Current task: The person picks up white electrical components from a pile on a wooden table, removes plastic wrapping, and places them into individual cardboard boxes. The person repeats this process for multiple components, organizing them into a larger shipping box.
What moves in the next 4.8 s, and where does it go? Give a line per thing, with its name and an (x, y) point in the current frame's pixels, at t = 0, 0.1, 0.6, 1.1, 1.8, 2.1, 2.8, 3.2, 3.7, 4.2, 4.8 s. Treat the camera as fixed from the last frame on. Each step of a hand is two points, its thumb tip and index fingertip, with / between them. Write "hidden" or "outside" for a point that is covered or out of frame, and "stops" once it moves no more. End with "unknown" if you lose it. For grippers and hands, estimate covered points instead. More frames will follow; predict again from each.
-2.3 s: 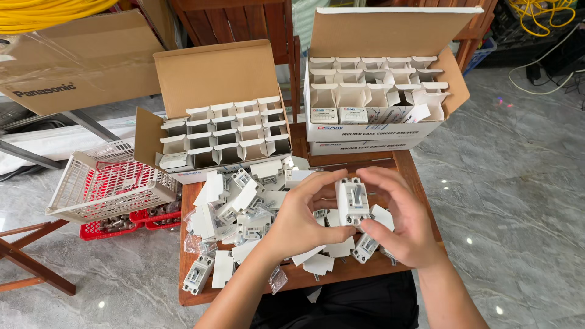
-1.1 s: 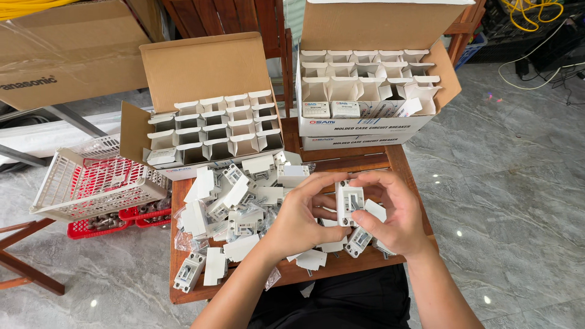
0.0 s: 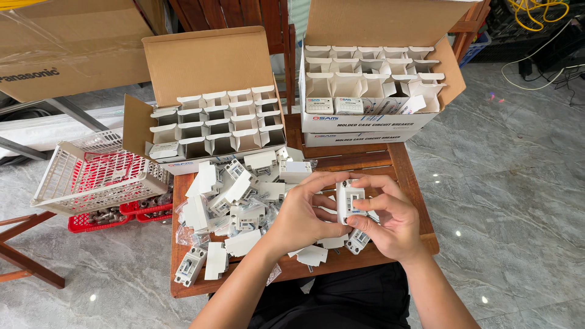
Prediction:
white circuit breaker: (351, 202) (350, 202) (356, 207) (359, 195) (433, 187) (440, 184) (380, 183) (380, 174) (365, 176) stops
small white cardboard box: (412, 105) (412, 105) (412, 105) (412, 105) (425, 97) (429, 92) (371, 162) (361, 174) (360, 173) (360, 174) (363, 179)
left hand: (348, 229)/(348, 178) (349, 230)/(348, 179) (351, 235)/(354, 184) (360, 223)/(354, 170) (433, 105)/(424, 110) (416, 101)/(410, 90) (353, 174)/(361, 162) (346, 175)/(351, 168) (343, 179)/(349, 171) (343, 179)/(346, 171) (313, 173)/(320, 169)
right hand: (348, 219)/(354, 205) (349, 218)/(355, 209) (353, 219)/(362, 187) (376, 200)/(367, 166) (451, 199)/(442, 167) (457, 192)/(452, 162) (390, 190)/(383, 169) (370, 179)/(385, 164) (364, 186)/(364, 166) (366, 188)/(368, 190) (387, 185)/(383, 175)

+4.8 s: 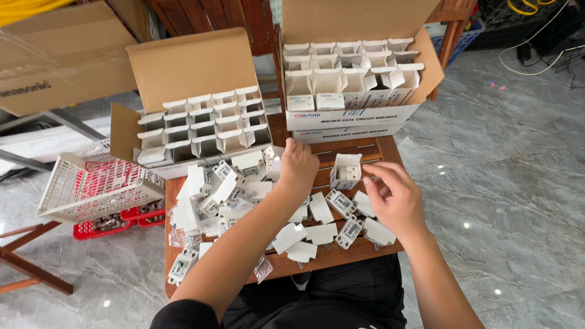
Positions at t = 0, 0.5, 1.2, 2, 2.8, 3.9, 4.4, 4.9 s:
small clear bag of screws: hidden (328, 162) (342, 170) (337, 172) hidden hidden hidden hidden
left hand: (300, 170)/(307, 166) (322, 162)/(327, 161) (328, 166)/(331, 159) (328, 180)/(332, 172) (337, 179)/(336, 180) (342, 182)/(341, 164) (341, 179)/(344, 163) (340, 181)/(345, 172)
right hand: (368, 177)/(363, 168) (379, 183)/(377, 176) (360, 169)/(356, 165) (343, 180)/(342, 179) (353, 181)/(350, 171) (356, 169)/(351, 161) (354, 180)/(353, 175) (354, 182)/(354, 178)

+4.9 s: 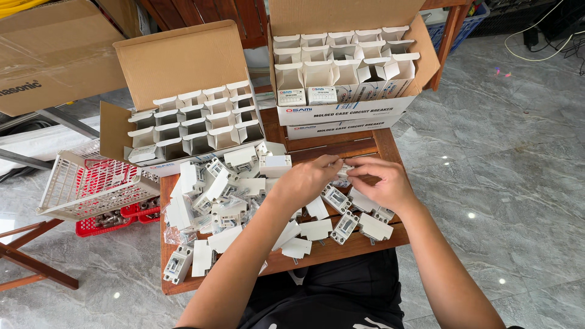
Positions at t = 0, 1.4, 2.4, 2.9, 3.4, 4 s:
small white cardboard box: (344, 172) (342, 172) (348, 164) (360, 90) (346, 101) (343, 99)
left hand: (335, 177)/(340, 168) (328, 178)/(331, 179) (329, 178)/(329, 175) (317, 113)/(320, 98) (330, 112)/(339, 92) (276, 168)/(281, 162)
right hand: (348, 178)/(348, 174) (341, 184)/(345, 176) (353, 173)/(351, 148) (372, 94)/(364, 66) (349, 108)/(341, 102) (313, 170)/(309, 162)

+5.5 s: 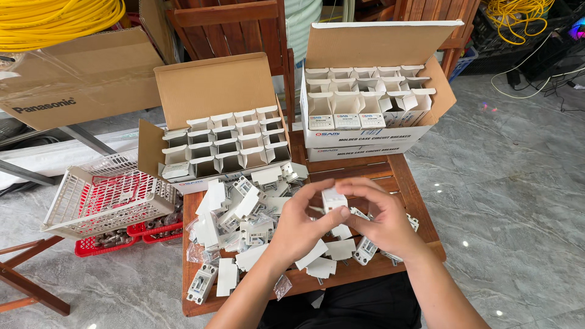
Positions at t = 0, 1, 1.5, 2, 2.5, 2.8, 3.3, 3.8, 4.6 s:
white circuit breaker: (335, 201) (349, 200) (348, 195) (355, 211) (354, 204) (354, 203) (352, 201) (346, 202) (344, 202)
left hand: (348, 214)/(333, 187) (342, 211)/(352, 195) (351, 210)/(335, 176) (368, 237)/(356, 186) (360, 229)/(345, 172) (360, 232)/(350, 177) (347, 218)/(337, 183) (356, 230)/(342, 181) (348, 213)/(338, 190)
right hand: (339, 218)/(337, 189) (367, 221)/(344, 180) (343, 232)/(352, 168) (352, 221)/(346, 194) (370, 199)/(345, 188) (347, 221)/(349, 188) (355, 221)/(368, 187) (348, 221)/(357, 185) (345, 216)/(352, 191)

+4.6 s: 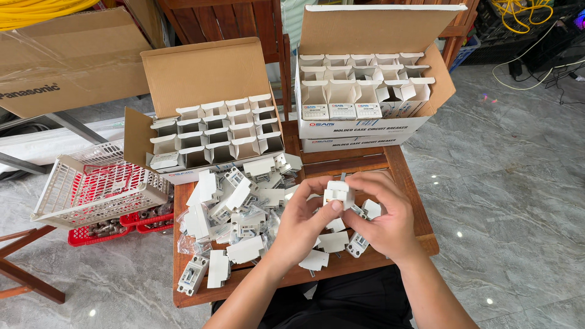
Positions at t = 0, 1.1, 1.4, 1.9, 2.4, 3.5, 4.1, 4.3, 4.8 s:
white circuit breaker: (338, 196) (333, 211) (331, 209) (330, 200) (336, 187) (387, 182) (369, 185) (367, 181) (345, 172)
small white cardboard box: (419, 93) (419, 93) (419, 93) (419, 93) (419, 93) (413, 95) (377, 152) (360, 160) (353, 165)
left hand: (341, 207)/(332, 183) (316, 181)/(342, 177) (318, 184)/(344, 181) (317, 176)/(341, 171) (313, 185)/(327, 167) (397, 195)/(389, 174) (378, 195)/(364, 181) (375, 197)/(365, 175) (349, 181)/(341, 166)
right hand: (338, 209)/(345, 184) (326, 220)/(333, 195) (328, 211)/(332, 195) (322, 218)/(328, 209) (339, 206)/(346, 184) (432, 82)/(429, 83) (397, 143)/(385, 142) (374, 155)/(364, 154) (364, 163)/(363, 167)

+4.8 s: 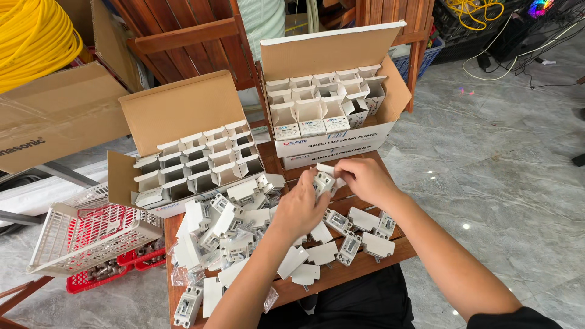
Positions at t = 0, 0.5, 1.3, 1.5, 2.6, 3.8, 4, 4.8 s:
white circuit breaker: (322, 185) (326, 183) (335, 171) (333, 172) hidden hidden hidden hidden
small white cardboard box: (331, 176) (329, 168) (328, 184) (327, 185) (324, 187) (316, 194) (315, 194) (315, 188)
left hand: (327, 193)/(318, 179) (328, 193)/(323, 180) (329, 195)/(324, 169) (328, 195)/(324, 170) (325, 200)/(322, 180) (309, 197)/(310, 186) (308, 197)/(309, 187) (306, 198)/(310, 194)
right hand: (341, 173)/(340, 177) (332, 193)/(323, 171) (342, 180)/(345, 162) (341, 180)/(338, 163) (335, 200)/(337, 193) (329, 193)/(328, 190) (323, 190)/(326, 185) (322, 201)/(316, 197)

